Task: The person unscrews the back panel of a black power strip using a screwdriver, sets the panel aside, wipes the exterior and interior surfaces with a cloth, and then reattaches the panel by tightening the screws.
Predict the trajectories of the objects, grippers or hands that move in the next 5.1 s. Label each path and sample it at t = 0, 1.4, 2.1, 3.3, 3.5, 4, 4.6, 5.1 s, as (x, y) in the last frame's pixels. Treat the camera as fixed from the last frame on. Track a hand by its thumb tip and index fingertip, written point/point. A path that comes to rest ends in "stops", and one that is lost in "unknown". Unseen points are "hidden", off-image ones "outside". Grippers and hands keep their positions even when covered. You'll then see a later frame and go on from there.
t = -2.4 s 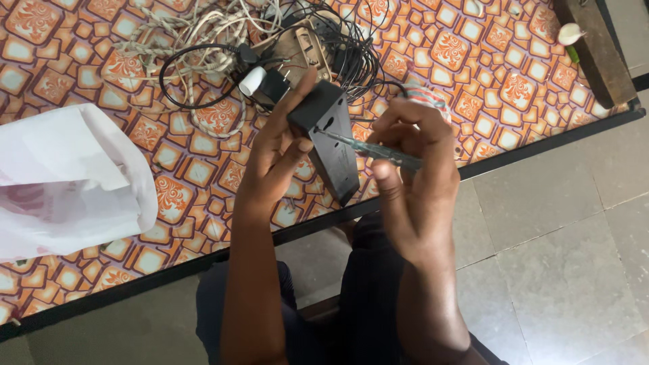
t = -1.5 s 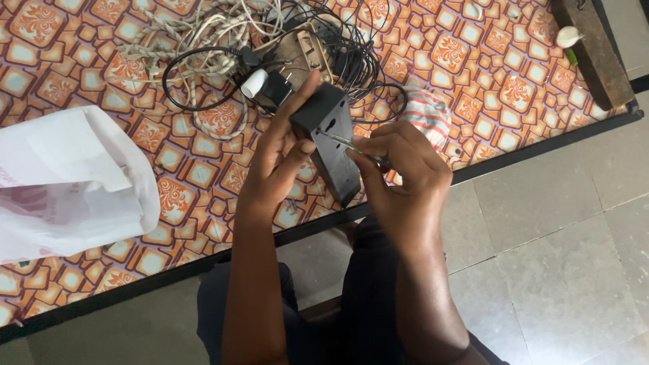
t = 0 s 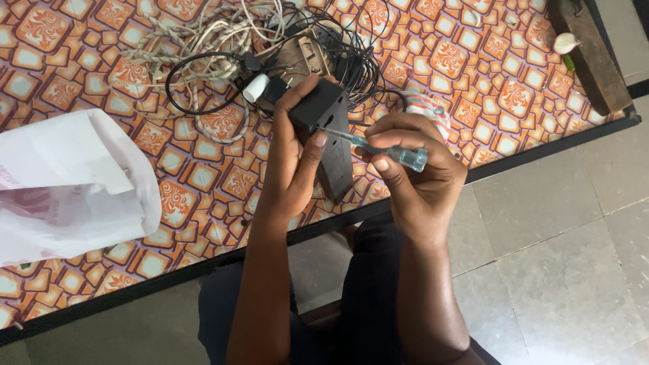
black power strip: (329, 137) (326, 137) (321, 138) (313, 136) (314, 136) (319, 137) stops
clear blue screwdriver: (377, 149) (373, 147) (352, 158) (342, 143) stops
left hand: (326, 133)/(311, 88) (321, 130)/(309, 84) (315, 142)/(298, 88) (310, 126)/(285, 84) (315, 129)/(290, 85) (320, 134)/(298, 88) (319, 127)/(297, 87) (326, 130)/(302, 87)
right hand: (372, 155)/(377, 139) (371, 152)/(374, 139) (344, 164)/(349, 163) (334, 149)/(340, 130) (338, 153)/(339, 138) (345, 149)/(340, 142) (336, 153)/(341, 133) (345, 146)/(349, 140)

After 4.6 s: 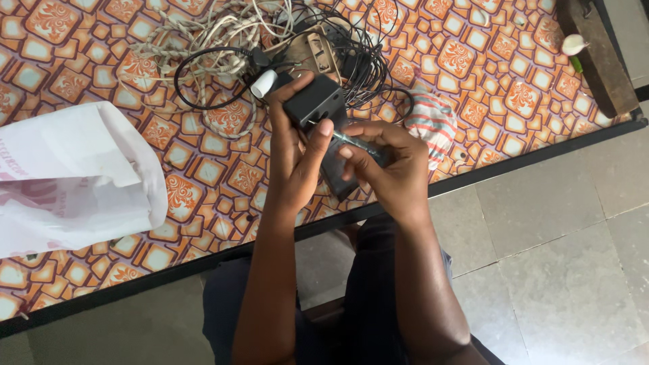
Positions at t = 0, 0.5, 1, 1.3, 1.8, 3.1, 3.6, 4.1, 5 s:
black power strip: (327, 135) (329, 132) (333, 134) (340, 134) (332, 134) (324, 135) (327, 135) (331, 133) (337, 138)
clear blue screwdriver: (355, 143) (354, 144) (371, 142) (387, 137) (365, 149) (348, 136) (356, 143) (359, 145) (383, 142)
left hand: (327, 124)/(305, 82) (335, 127)/(310, 83) (336, 127)/(318, 83) (346, 130)/(328, 86) (333, 147)/(314, 85) (327, 128)/(301, 84) (332, 128)/(310, 81) (337, 131)/(313, 83) (343, 134)/(326, 91)
right hand: (343, 151)/(349, 131) (353, 144)/(357, 138) (368, 147)/(381, 123) (386, 136)/(397, 127) (369, 150)/(377, 157) (367, 144)/(357, 141) (355, 146)/(362, 121) (351, 145)/(358, 132) (380, 143)/(391, 131)

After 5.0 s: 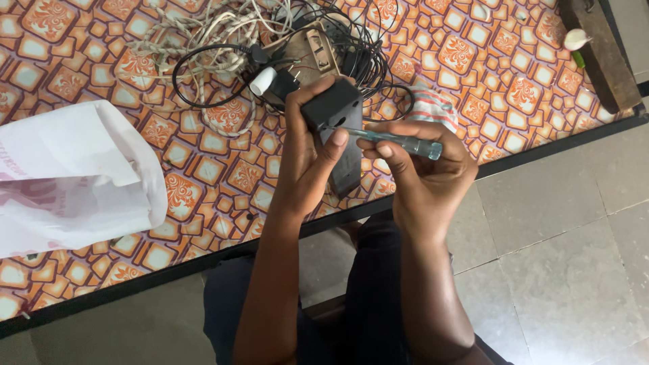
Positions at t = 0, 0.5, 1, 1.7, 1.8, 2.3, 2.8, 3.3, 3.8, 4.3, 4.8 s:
black power strip: (338, 135) (332, 132) (329, 133) (329, 132) (326, 130) (326, 129) (333, 133) (327, 130) (333, 133) stops
clear blue screwdriver: (385, 139) (359, 151) (369, 146) (351, 142) (353, 148) (360, 148) (383, 128) (361, 138) (378, 136) (361, 137) (370, 151)
left hand: (344, 131)/(327, 86) (331, 134)/(315, 82) (330, 127)/(311, 82) (335, 126)/(311, 81) (334, 125)/(311, 81) (331, 124)/(310, 79) (337, 125)/(317, 82) (328, 126)/(309, 80) (337, 127)/(321, 86) (339, 130)/(313, 78) (340, 127)/(317, 78)
right hand: (382, 140)/(393, 128) (369, 164)/(363, 168) (368, 147)/(383, 123) (368, 155)/(356, 141) (350, 158)/(364, 132) (356, 165)/(355, 134) (383, 131)/(389, 117) (372, 142)/(375, 143) (387, 137)/(421, 95) (368, 145)/(365, 141) (371, 150)/(372, 141)

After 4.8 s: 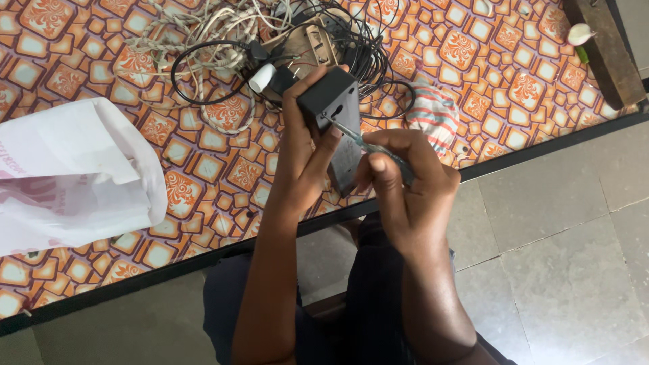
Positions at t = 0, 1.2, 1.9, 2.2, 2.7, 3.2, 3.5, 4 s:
black power strip: (336, 128) (332, 129) (341, 129) (348, 130) (367, 120) (376, 123) (383, 125) (381, 126)
clear blue screwdriver: (371, 149) (366, 143) (372, 140) (418, 113) (403, 143) (405, 154) (416, 143) (414, 159)
left hand: (342, 125)/(318, 76) (337, 124)/(316, 78) (346, 131)/(325, 79) (340, 135)/(336, 79) (351, 155)/(357, 87) (371, 164)/(364, 90) (378, 170)/(370, 91) (378, 173)/(367, 92)
right hand: (373, 148)/(373, 139) (360, 152)/(368, 134) (378, 149)/(369, 146) (393, 130)/(406, 108) (376, 137)/(388, 126) (386, 145)/(396, 134) (394, 139)/(410, 130) (397, 148)/(405, 135)

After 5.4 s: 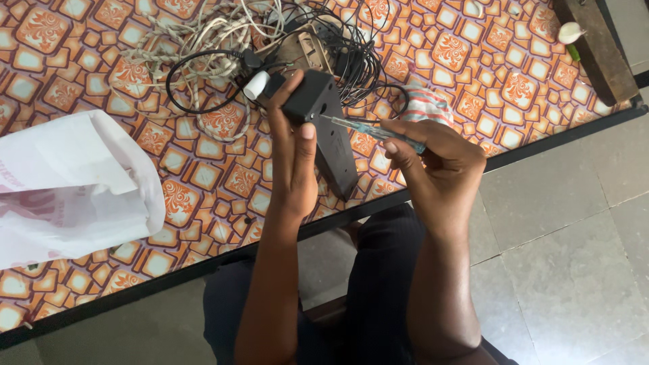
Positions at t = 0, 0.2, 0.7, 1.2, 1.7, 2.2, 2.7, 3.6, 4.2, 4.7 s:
black power strip: (324, 132) (327, 132) (328, 131) (327, 131) (328, 130) (334, 133) (333, 133) (339, 132) (348, 126) (297, 134)
clear blue screwdriver: (373, 132) (373, 133) (373, 133) (373, 133) (374, 135) (371, 130) (384, 131) (392, 139) (330, 244) (330, 244)
left hand: (305, 124)/(297, 78) (308, 125)/(300, 81) (310, 125)/(301, 81) (310, 122)/(300, 79) (311, 124)/(303, 82) (317, 127)/(306, 83) (321, 126)/(311, 80) (329, 128)/(320, 85) (343, 136)/(332, 91) (264, 121)/(250, 79)
right hand: (386, 142)/(394, 123) (385, 143)/(392, 123) (384, 143)/(392, 124) (384, 143)/(391, 124) (383, 145)/(392, 125) (386, 135)/(389, 124) (384, 142)/(409, 118) (389, 140)/(395, 136) (353, 144)/(345, 160) (358, 123)/(357, 107)

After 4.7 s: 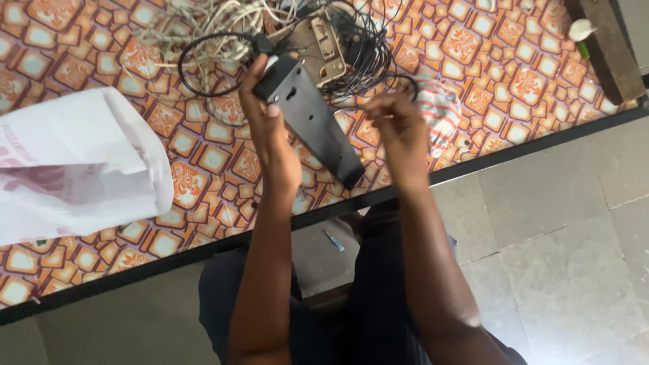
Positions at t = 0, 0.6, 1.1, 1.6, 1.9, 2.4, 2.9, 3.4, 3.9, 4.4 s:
black power strip: (311, 122) (316, 121) (314, 121) (310, 125) (309, 148) (286, 159) stops
left hand: (278, 108)/(265, 65) (287, 105)/(272, 71) (283, 112)/(265, 74) (270, 115)/(254, 87) (254, 126)/(246, 119) (238, 134)/(234, 140) (247, 173)/(239, 177) (242, 172)/(234, 172) (260, 162)/(249, 158) (353, 188)/(356, 157)
right hand: (369, 116)/(369, 100) (302, 156)/(326, 103) (303, 148)/(336, 105) (305, 150)/(322, 96) (299, 154)/(289, 102) (311, 219)/(296, 209) (300, 239)/(298, 236) (300, 241)/(296, 234) (307, 246)/(298, 234) (327, 202)/(312, 187)

